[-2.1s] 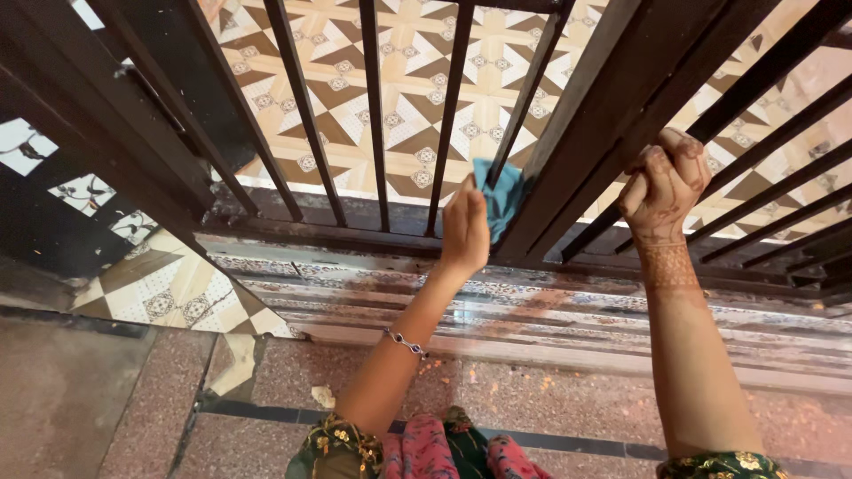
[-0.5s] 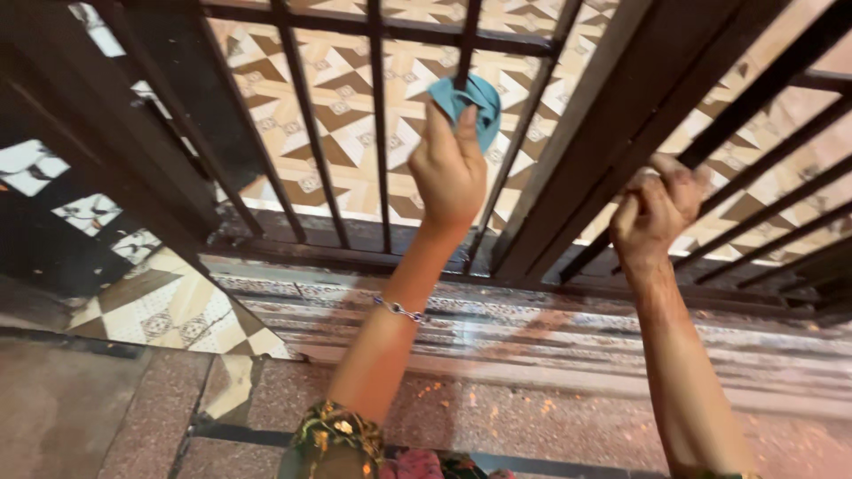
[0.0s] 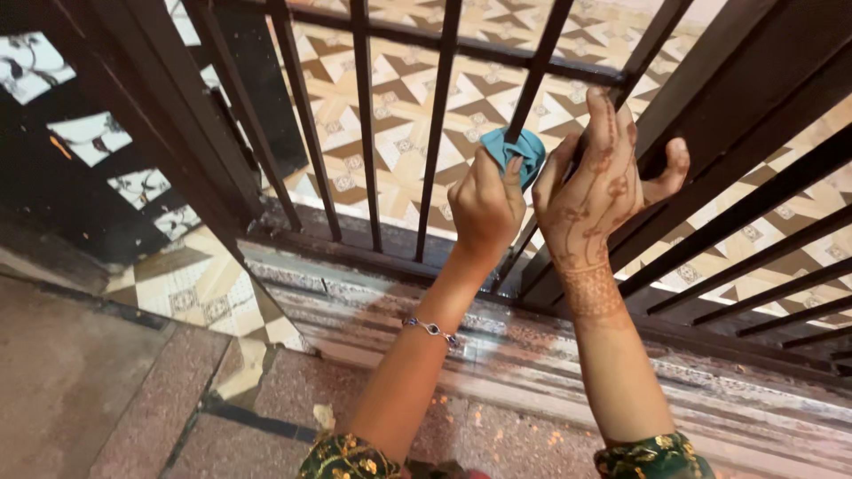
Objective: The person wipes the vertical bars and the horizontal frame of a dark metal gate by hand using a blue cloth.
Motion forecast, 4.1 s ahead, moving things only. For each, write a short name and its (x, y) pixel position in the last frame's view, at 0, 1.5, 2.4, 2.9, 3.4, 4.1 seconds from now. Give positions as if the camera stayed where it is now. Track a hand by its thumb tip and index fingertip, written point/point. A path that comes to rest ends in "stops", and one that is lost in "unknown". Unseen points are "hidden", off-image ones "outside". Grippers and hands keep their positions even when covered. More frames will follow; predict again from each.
blue cloth: (515, 154) (504, 200) (458, 130) (491, 137) (439, 232) (454, 144)
left hand: (516, 153)/(499, 146) (502, 202)/(504, 191) (455, 167)/(457, 129) (484, 140)/(487, 124) (444, 235)/(445, 224) (443, 147)/(464, 142)
right hand: (584, 139)/(598, 98) (595, 131)/(652, 99) (603, 137)/(667, 107) (609, 132)/(671, 110) (596, 152)/(646, 114) (588, 146)/(642, 118)

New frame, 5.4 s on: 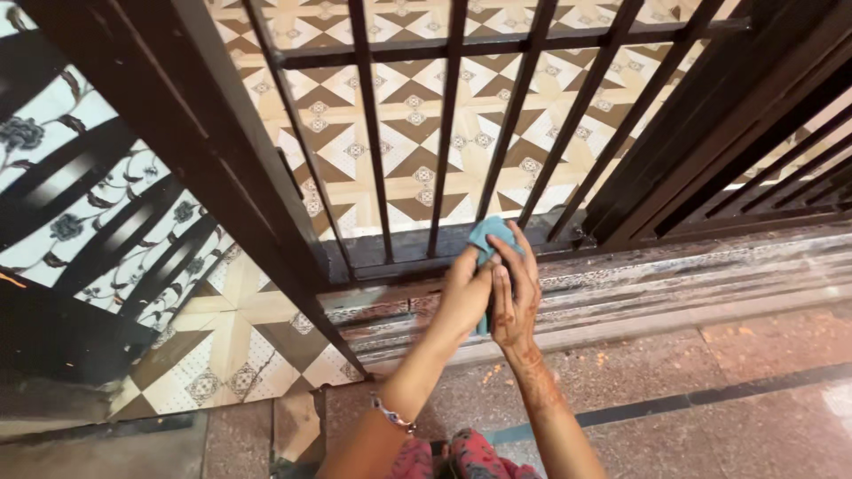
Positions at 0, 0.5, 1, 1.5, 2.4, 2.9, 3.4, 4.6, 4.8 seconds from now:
blue cloth: (490, 245) (529, 105) (518, 155) (509, 192) (432, 184) (495, 125) (469, 195) (418, 107) (415, 141)
left hand: (496, 251)/(500, 236) (535, 115)/(528, 103) (522, 152)/(521, 149) (512, 189)/(514, 182) (442, 208)/(441, 183) (501, 127)/(503, 118) (474, 197)/(479, 196) (422, 105)/(431, 107) (421, 140)/(425, 140)
right hand: (503, 263)/(495, 233) (562, 154)/(550, 158) (578, 144)/(558, 152) (588, 141)/(563, 144) (597, 144)/(575, 150) (606, 148)/(585, 149) (598, 147)/(574, 146) (590, 159)/(572, 155) (592, 158)/(571, 163)

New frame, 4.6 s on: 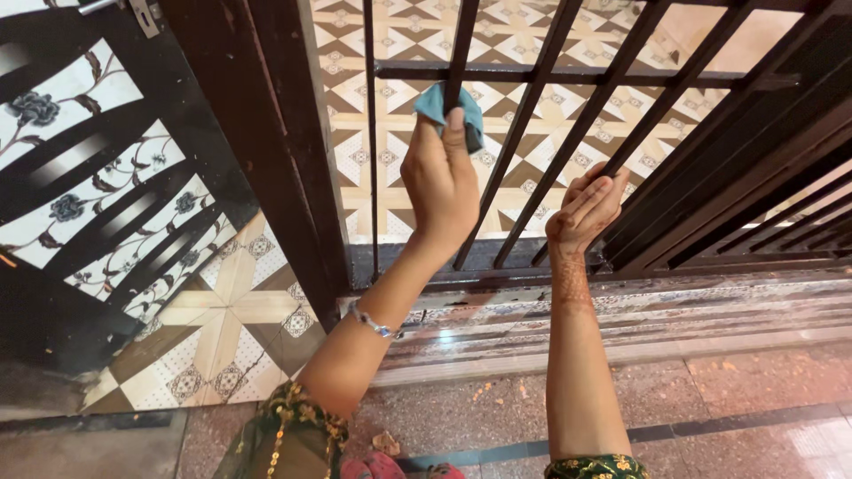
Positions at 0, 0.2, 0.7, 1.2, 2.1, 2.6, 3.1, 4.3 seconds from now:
blue cloth: (450, 114) (442, 147) (427, 228) (375, 222) (365, 165) (370, 260) (369, 279) (284, 110)
left hand: (456, 113)/(462, 115) (450, 147)/(452, 147) (429, 231)/(430, 221) (376, 245)/(362, 209) (390, 163)/(389, 155) (392, 260)/(381, 245) (368, 299)/(366, 290) (314, 129)/(302, 74)
right hand: (612, 178)/(592, 172) (614, 177)/(591, 179) (602, 172)/(588, 171) (456, 200)/(500, 172) (457, 223)/(466, 196) (460, 215)/(469, 198) (469, 213)/(466, 198) (470, 209)/(469, 188)

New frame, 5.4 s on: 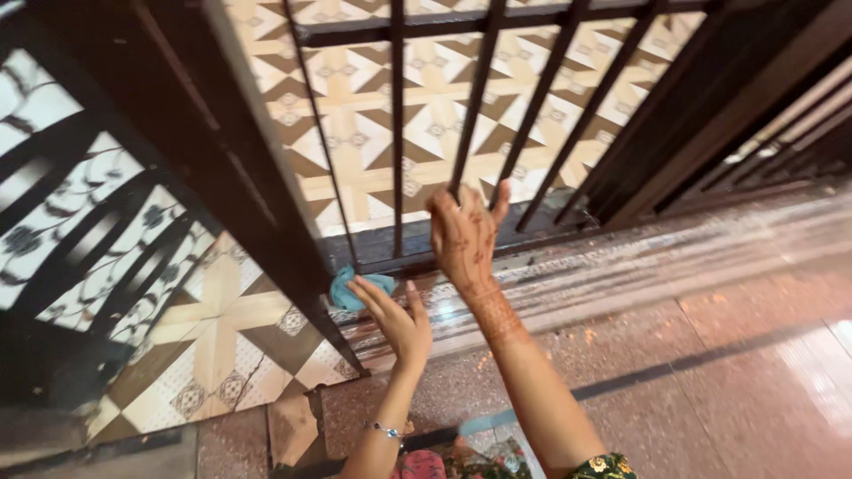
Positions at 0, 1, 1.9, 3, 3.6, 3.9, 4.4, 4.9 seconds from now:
blue cloth: (357, 289) (524, 243) hidden hidden hidden (419, 266) (563, 203) hidden
left hand: (410, 284)/(356, 276) (466, 196)/(470, 145) (442, 173)/(461, 147) (436, 186)/(462, 154) (445, 187)/(473, 155) (440, 187)/(465, 151) (431, 180)/(448, 146) (425, 182)/(444, 146)
right hand: (437, 206)/(434, 201) (515, 244)/(527, 230) (373, 294)/(359, 272) (453, 267)/(450, 228) (350, 300)/(352, 266) (373, 308)/(382, 273) (515, 227)/(526, 202) (496, 235)/(513, 202)

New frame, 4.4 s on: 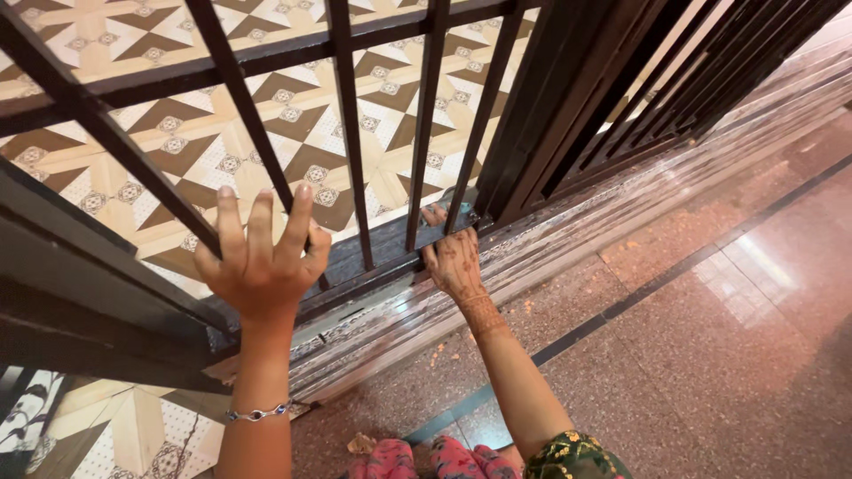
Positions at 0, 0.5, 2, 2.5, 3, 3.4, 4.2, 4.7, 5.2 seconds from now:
blue cloth: (461, 213) hidden (448, 217) (491, 251) (463, 234) (490, 198) (557, 110) (566, 72) (553, 97)
left hand: (302, 219)/(305, 184) (297, 222)/(302, 185) (291, 232)/(276, 195) (476, 179)/(476, 140) (486, 164)/(469, 126) (483, 165)/(475, 128) (495, 149)/(473, 119) (498, 155)/(501, 125) (498, 157)/(508, 132)
right hand: (421, 244)/(426, 217) (404, 255)/(413, 219) (431, 247)/(431, 241) (491, 266)/(498, 241) (457, 265)/(467, 224) (470, 262)/(460, 226) (539, 127)/(544, 94) (525, 104)/(541, 69) (515, 131)/(533, 91)

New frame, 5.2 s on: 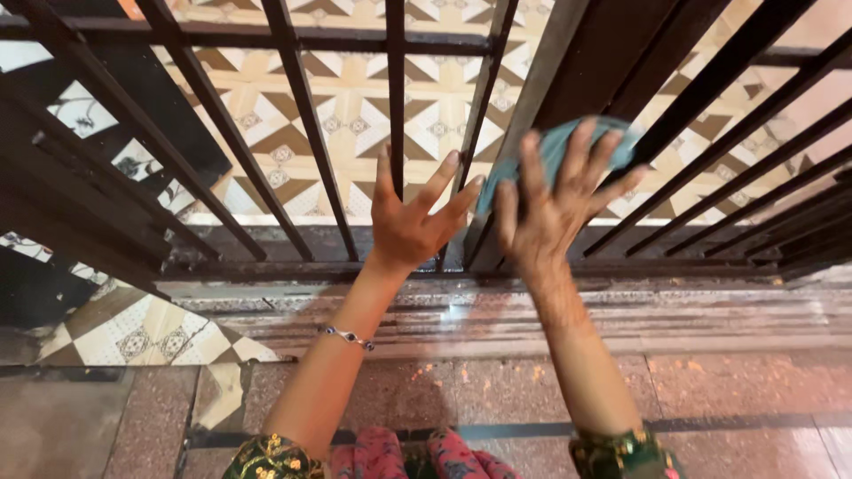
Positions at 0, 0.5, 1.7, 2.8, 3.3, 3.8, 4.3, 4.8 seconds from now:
blue cloth: (556, 157) (498, 250) (483, 287) hidden (572, 289) (727, 136) (617, 160) (562, 227)
left hand: (470, 197)/(483, 175) (452, 194)/(475, 178) (442, 190)/(453, 169) (460, 184)/(474, 161) (591, 162)/(620, 126) (591, 173)/(601, 146) (600, 186)/(602, 156) (592, 179)/(605, 153)
right hand: (507, 177)/(530, 141) (464, 252)/(488, 239) (483, 307)/(471, 284) (520, 257)/(521, 228) (586, 287)/(585, 275) (738, 156)/(760, 120) (612, 164)/(619, 151) (547, 239)/(567, 213)

